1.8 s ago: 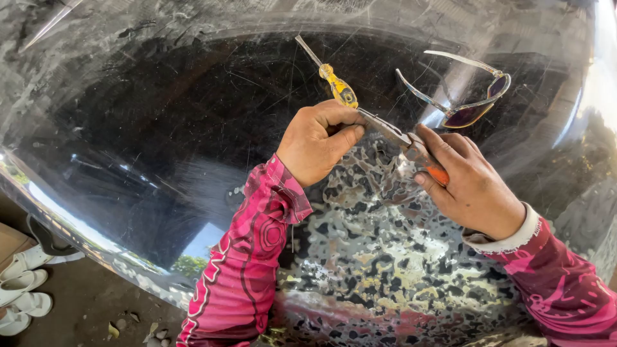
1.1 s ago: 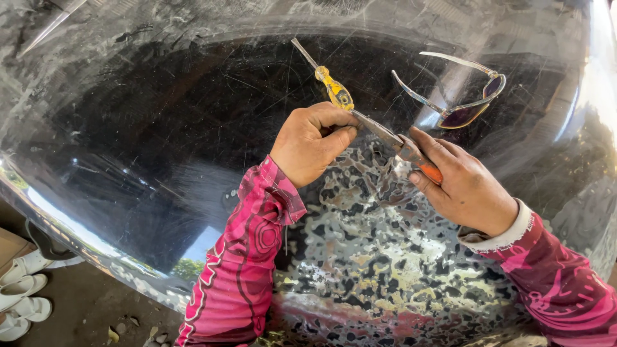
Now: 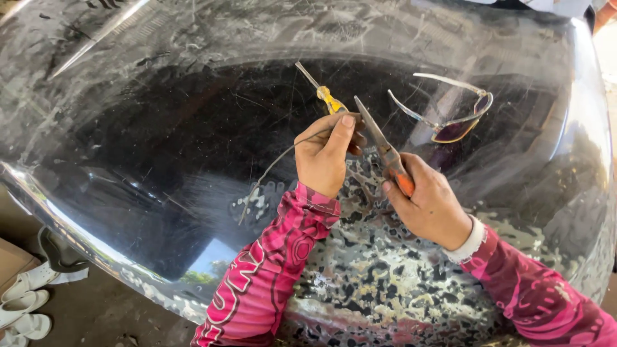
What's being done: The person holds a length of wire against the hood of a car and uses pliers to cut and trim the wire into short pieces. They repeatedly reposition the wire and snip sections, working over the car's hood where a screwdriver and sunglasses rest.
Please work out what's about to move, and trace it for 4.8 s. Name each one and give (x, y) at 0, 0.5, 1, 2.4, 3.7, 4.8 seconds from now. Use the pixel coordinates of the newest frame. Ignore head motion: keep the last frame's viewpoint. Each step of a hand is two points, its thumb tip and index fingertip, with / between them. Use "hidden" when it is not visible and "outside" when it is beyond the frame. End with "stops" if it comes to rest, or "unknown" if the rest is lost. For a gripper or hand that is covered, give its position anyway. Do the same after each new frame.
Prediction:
orange-handled long-nose pliers: (390, 159) (394, 163) (392, 167) (387, 173) (375, 171) (390, 164)
thin metal wire: (285, 152) (286, 160) (292, 165) (277, 132) (246, 131) (284, 167)
left hand: (347, 119)/(357, 117) (355, 124)/(361, 121) (363, 131)/(370, 121) (349, 125)/(359, 127) (304, 105)/(314, 119) (337, 131)/(346, 131)
right hand: (387, 184)/(393, 159) (391, 181)/(391, 157) (390, 188)/(384, 172) (397, 205)/(377, 204) (393, 204)/(368, 186) (389, 187)/(400, 140)

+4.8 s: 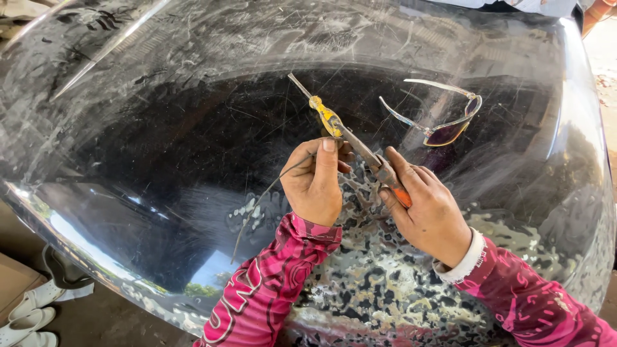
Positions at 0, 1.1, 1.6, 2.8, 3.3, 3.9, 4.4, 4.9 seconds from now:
orange-handled long-nose pliers: (384, 172) (391, 172) (391, 172) (394, 180) (393, 190) (408, 178) (415, 191) (415, 194)
thin metal wire: (277, 179) (283, 182) (288, 186) (293, 205) (279, 198) (317, 133) (317, 176) (322, 173)
left hand: (327, 142)/(337, 141) (342, 146)/(350, 141) (346, 145)/(350, 135) (352, 162)/(359, 128) (348, 172)/(356, 149) (351, 166)/(372, 138) (376, 188)/(365, 177) (372, 189)/(366, 178)
right hand: (384, 194)/(392, 148) (387, 189)/(393, 163) (388, 188)/(389, 167) (390, 196)/(389, 174) (390, 213)/(386, 203) (404, 189)/(403, 165) (410, 201)/(404, 176) (407, 213)/(395, 197)

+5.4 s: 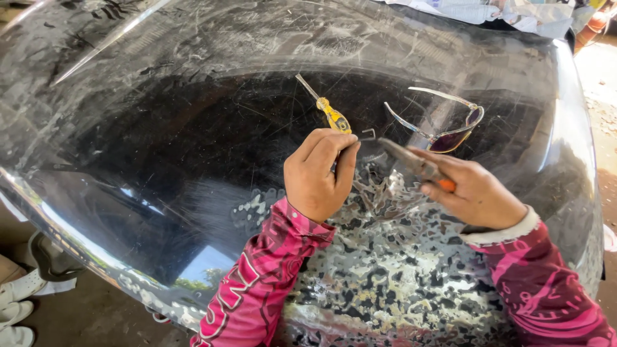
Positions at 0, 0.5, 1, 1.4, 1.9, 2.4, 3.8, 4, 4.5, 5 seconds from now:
orange-handled long-nose pliers: (425, 169) (422, 158) (415, 168) (415, 168) (408, 168) (412, 162) (413, 166) (406, 166) stops
thin metal wire: (347, 147) (349, 143) (370, 154) (384, 164) (380, 164) (368, 156) (359, 142) (375, 161) (382, 176) (387, 187)
left hand: (354, 144)/(350, 138) (357, 143)/(356, 136) (375, 155)/(374, 152) (386, 166)/(386, 163) (382, 166)/(382, 165) (368, 160)/(370, 160) (359, 147)/(357, 143) (376, 165)/(374, 159) (375, 185)/(369, 184) (377, 203)/(376, 200)
right hand: (422, 189)/(413, 148) (420, 180)/(418, 147) (408, 189)/(401, 152) (404, 186)/(402, 144) (401, 183)/(401, 144) (414, 176)/(411, 137) (418, 191)/(430, 146) (415, 164)/(410, 154) (393, 174)/(394, 164) (391, 187)/(387, 179)

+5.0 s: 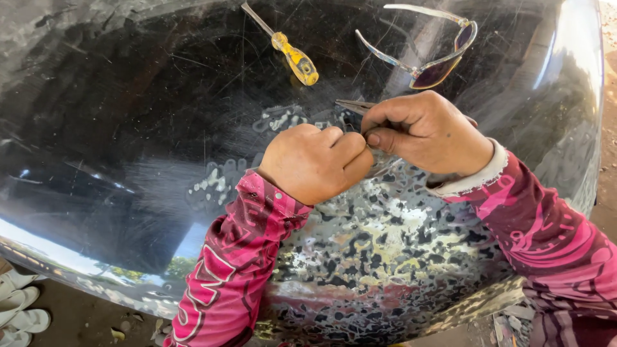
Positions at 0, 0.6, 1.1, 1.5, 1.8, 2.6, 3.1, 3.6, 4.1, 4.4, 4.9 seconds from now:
orange-handled long-nose pliers: (378, 111) (378, 111) (395, 119) (460, 28) (357, 83) (352, 103) (349, 103) (346, 101) (352, 105) stops
thin metal wire: (364, 142) (365, 137) (320, 103) (294, 83) (278, 82) (305, 89) (306, 101) (311, 102) (322, 104) stops
left hand: (353, 162)/(352, 160) (352, 151)/(351, 146) (320, 107)/(318, 100) (295, 84)/(296, 81) (281, 85)/(282, 81) (309, 93)/(311, 92) (313, 96)/(319, 97) (317, 100)/(321, 98) (326, 108)/(330, 110) (325, 109)/(327, 104) (323, 109)/(326, 101)
right hand: (370, 140)/(365, 130) (386, 119)/(378, 114) (417, 158)/(426, 130) (450, 78)/(435, 74) (382, 121)/(371, 105) (382, 144)/(364, 101) (377, 136)/(362, 102) (376, 135)/(361, 99) (382, 135)/(361, 95) stops

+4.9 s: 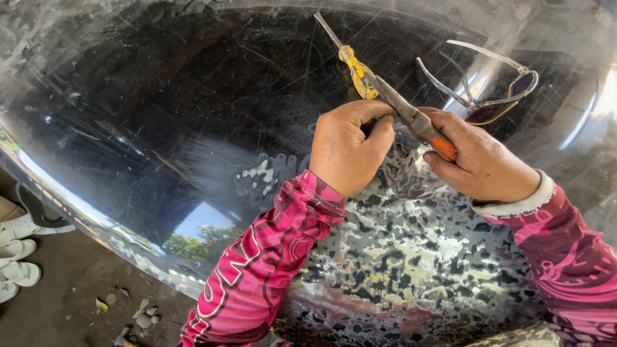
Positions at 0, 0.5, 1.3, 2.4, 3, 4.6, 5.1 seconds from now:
orange-handled long-nose pliers: (419, 123) (431, 130) (430, 130) (409, 97) (390, 106) hidden hidden
thin metal wire: (388, 117) (403, 139) (407, 126) (385, 105) (364, 106) outside outside
left hand: (389, 118)/(394, 112) (403, 140)/(414, 130) (418, 145)/(423, 130) (388, 104)/(391, 101) (366, 107)/(370, 104) outside outside
right hand: (428, 160)/(421, 112) (442, 139)/(453, 113) (424, 141)/(418, 88) (411, 114)/(414, 92) (416, 133)/(423, 77) unknown

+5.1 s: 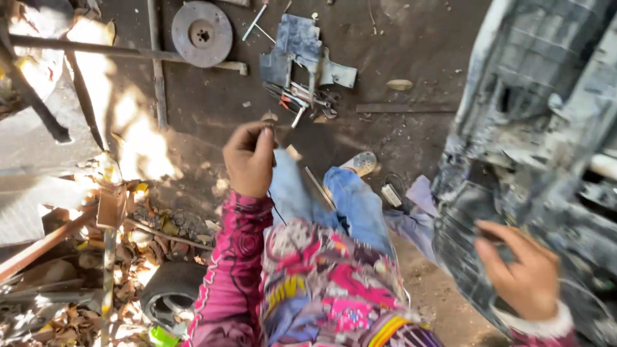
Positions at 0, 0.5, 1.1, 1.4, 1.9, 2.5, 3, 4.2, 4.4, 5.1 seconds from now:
thin metal wire: (270, 188) (306, 169) (345, 150) (363, 141) (523, 216) outside outside outside outside outside
red-and-black-handled pliers: (286, 99) (286, 99) (280, 105) (394, 177) (529, 288) hidden hidden hidden hidden hidden
left hand: (271, 130)/(273, 129) (302, 154)/(303, 154) (291, 173)/(292, 172) (363, 170)/(363, 171) (504, 251)/(497, 253) outside outside outside outside outside
right hand: (476, 240)/(481, 225) (322, 104)/(322, 87) (315, 125)/(304, 113) (384, 196)/(391, 169) (444, 252)/(439, 231) outside outside outside outside unknown

